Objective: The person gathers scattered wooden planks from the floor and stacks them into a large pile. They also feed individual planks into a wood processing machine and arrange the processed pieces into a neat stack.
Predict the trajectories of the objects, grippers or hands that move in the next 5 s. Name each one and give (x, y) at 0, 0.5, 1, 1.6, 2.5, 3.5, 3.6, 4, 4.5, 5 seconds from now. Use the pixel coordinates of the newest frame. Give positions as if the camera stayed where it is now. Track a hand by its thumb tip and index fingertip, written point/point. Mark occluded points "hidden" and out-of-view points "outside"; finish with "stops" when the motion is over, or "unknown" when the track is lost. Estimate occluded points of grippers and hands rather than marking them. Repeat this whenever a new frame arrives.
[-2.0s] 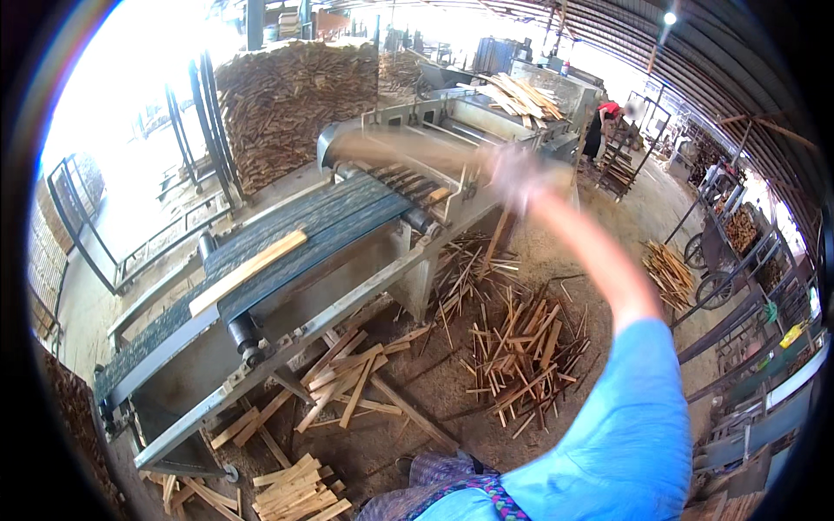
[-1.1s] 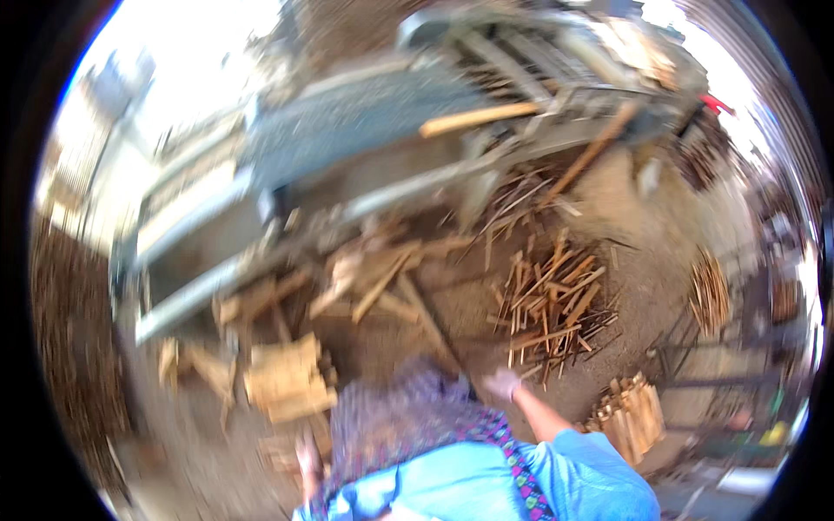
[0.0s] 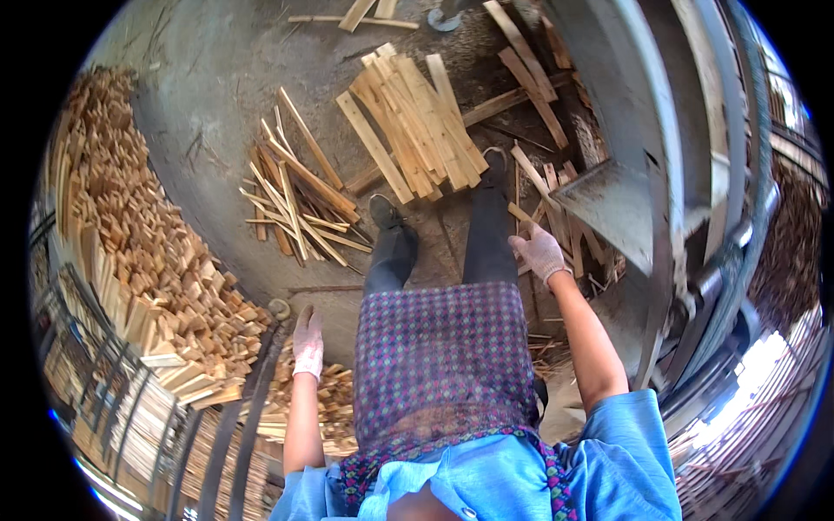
bundle of wide pale planks: (410, 126) (410, 126) (410, 126) (410, 126) (413, 143) (387, 218) (370, 230) (193, 348) (145, 360) (151, 348)
tan wooden plank: (534, 98) (533, 92) (471, 107) (447, 124) hidden hidden hidden hidden hidden hidden
narrow pale wooden plank: (520, 49) (520, 49) (520, 49) (491, 84) hidden hidden hidden hidden hidden hidden
left hand: (316, 314)/(312, 307) (376, 349)/(372, 342) (364, 243)/(357, 241) (370, 176)/(360, 181) (379, 135)/(389, 141) (400, 257)/(405, 242) (388, 267)/(398, 251) (224, 372)/(228, 360) (151, 372)/(162, 377) (168, 354)/(172, 362)
right hand: (512, 240)/(524, 223) (521, 91)/(538, 69) (445, 72)/(448, 67) (498, 115)/(512, 103) (426, 104)/(424, 115) (421, 178)/(422, 185) (405, 185)/(410, 192) (183, 299)/(194, 292) (132, 352)/(107, 321) (148, 337)/(125, 312)

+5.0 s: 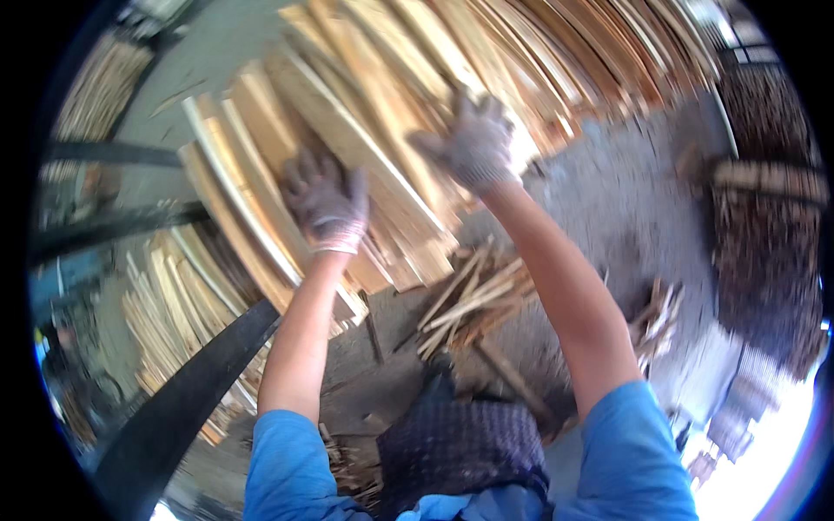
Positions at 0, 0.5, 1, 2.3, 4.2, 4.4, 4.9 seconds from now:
bundle of wide pale planks: (384, 130) (408, 105) (408, 105) hidden hidden hidden hidden
left hand: (360, 169)/(320, 148) (304, 141)/(284, 126) (350, 246)/(320, 225) (705, 170)/(697, 165) (746, 218)/(742, 214) (742, 236)/(738, 231) (722, 280)/(717, 276)
right hand: (414, 135)/(469, 87) (442, 222)/(485, 164) (569, 435)/(566, 444) (658, 309)/(640, 311) (687, 285)/(671, 277) (680, 256)/(669, 246) (698, 270)/(688, 260)

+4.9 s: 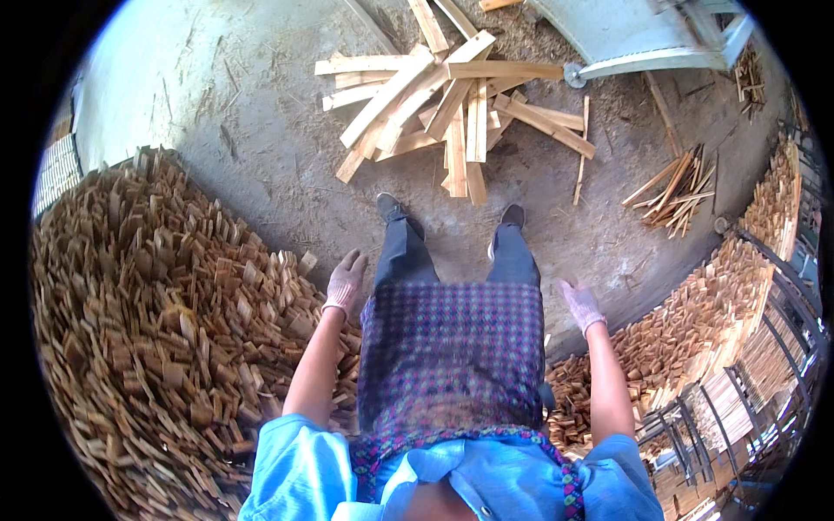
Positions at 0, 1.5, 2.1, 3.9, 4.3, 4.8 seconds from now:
bundle of pale wooden planks: (467, 128) (467, 149) (463, 154) (524, 215) (526, 212) (522, 229)
left hand: (366, 259)/(360, 252) (454, 151)/(443, 137) (446, 128)/(439, 129) (494, 211)/(503, 222) (494, 211)/(507, 224) (514, 250)/(514, 248)
right hand: (559, 282)/(562, 281) (485, 165)/(479, 172) (479, 162)/(475, 167) (536, 207)/(516, 218) (537, 208)/(520, 223) (525, 249)/(521, 255)

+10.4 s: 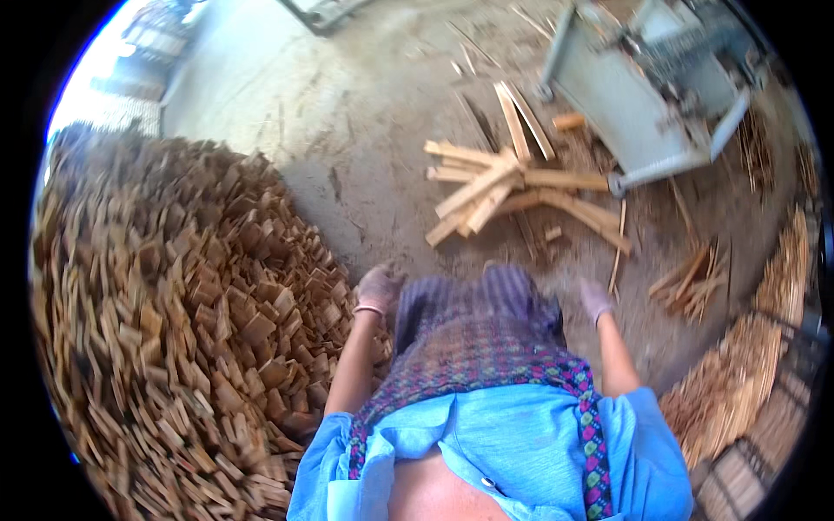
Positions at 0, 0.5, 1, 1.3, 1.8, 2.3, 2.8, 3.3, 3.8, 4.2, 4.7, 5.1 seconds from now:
bundle of yellowish wooden planks: (477, 190) (477, 190) (477, 190) (477, 190) (477, 190) (471, 199) (469, 202) (466, 201) (455, 192) (415, 189) (419, 185) (421, 188)
left hand: (402, 278)/(392, 265) (371, 237)/(368, 232) (360, 179)/(359, 171) (376, 160)/(378, 150) (442, 159)/(452, 139) (468, 177)/(469, 169) (463, 188)/(457, 174) (445, 191)/(452, 190) (445, 182)/(446, 187) (411, 177)/(406, 194) (405, 175)/(412, 191) (404, 180)/(409, 198)
right hand: (574, 285)/(571, 293) (525, 333)/(523, 339) (468, 324)/(466, 330) (459, 278)/(467, 292) (496, 224)/(498, 231) (481, 238)/(486, 241) (477, 221)/(477, 225) (472, 209)/(467, 217) (459, 201)/(452, 206) (432, 192)/(421, 200) (420, 175)/(418, 190) (419, 183)/(418, 189)

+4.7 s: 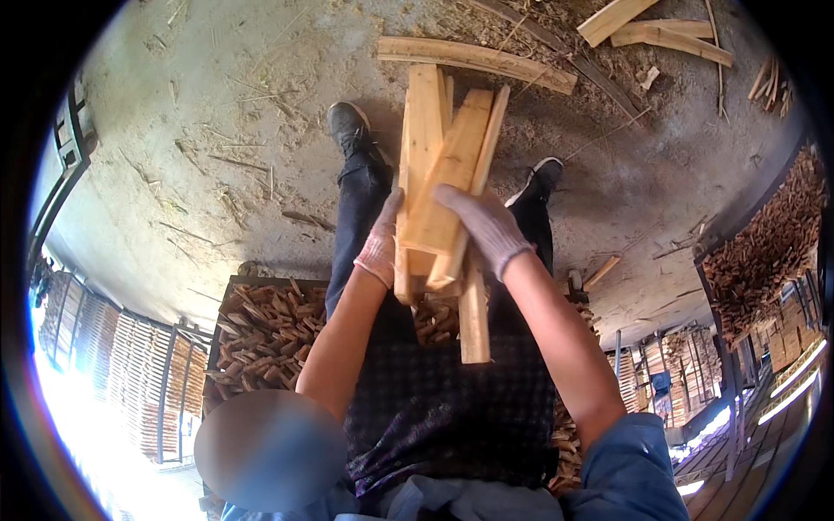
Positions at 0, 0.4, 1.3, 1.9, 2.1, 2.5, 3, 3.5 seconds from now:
bundle of yellowish wooden planks: (446, 195) (450, 191) (498, 279) (203, 321) (116, 479) hidden hidden outside
left hand: (399, 194)/(436, 199) (404, 197)/(434, 202) (495, 339)/(472, 291) (296, 475)/(244, 360) outside/(181, 491) unknown
right hand: (438, 194)/(444, 194) (450, 208)/(447, 197) (530, 341)/(523, 305) (421, 403)/(412, 326) outside/(234, 474) unknown

